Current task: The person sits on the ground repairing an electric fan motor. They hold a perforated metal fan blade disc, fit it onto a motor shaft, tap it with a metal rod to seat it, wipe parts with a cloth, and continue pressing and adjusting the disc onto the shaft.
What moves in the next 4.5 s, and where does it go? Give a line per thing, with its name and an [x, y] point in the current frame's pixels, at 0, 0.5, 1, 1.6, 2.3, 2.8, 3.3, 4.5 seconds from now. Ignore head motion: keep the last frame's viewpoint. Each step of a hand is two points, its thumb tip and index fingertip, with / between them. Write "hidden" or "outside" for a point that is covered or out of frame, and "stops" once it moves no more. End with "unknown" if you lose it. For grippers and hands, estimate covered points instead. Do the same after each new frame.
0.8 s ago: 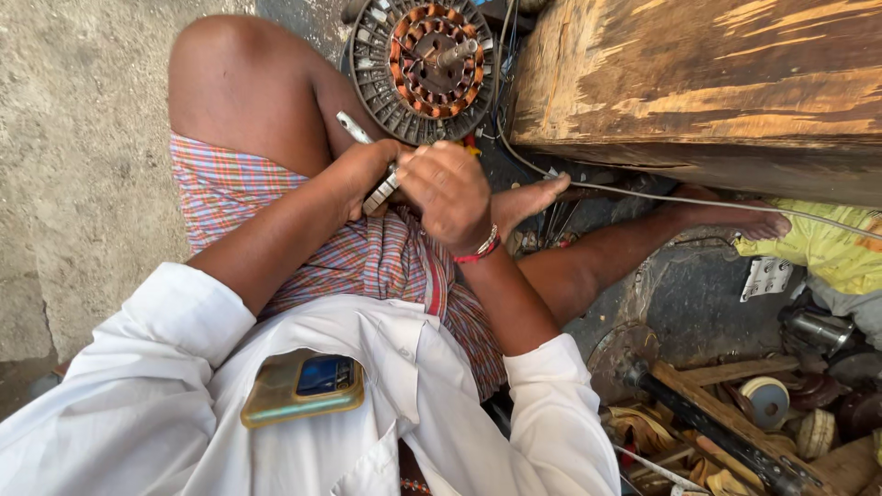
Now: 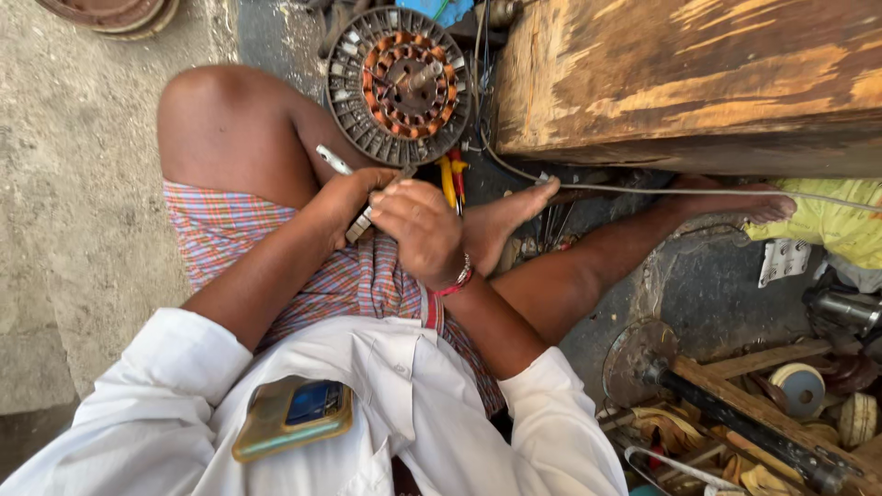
right hand: [400, 208]/[384, 203] [416, 196]/[399, 185] [408, 205]/[399, 196] [414, 197]/[401, 191] [426, 201]/[413, 190] [415, 223]/[396, 216] [419, 216]/[404, 209] [421, 207]/[410, 200]

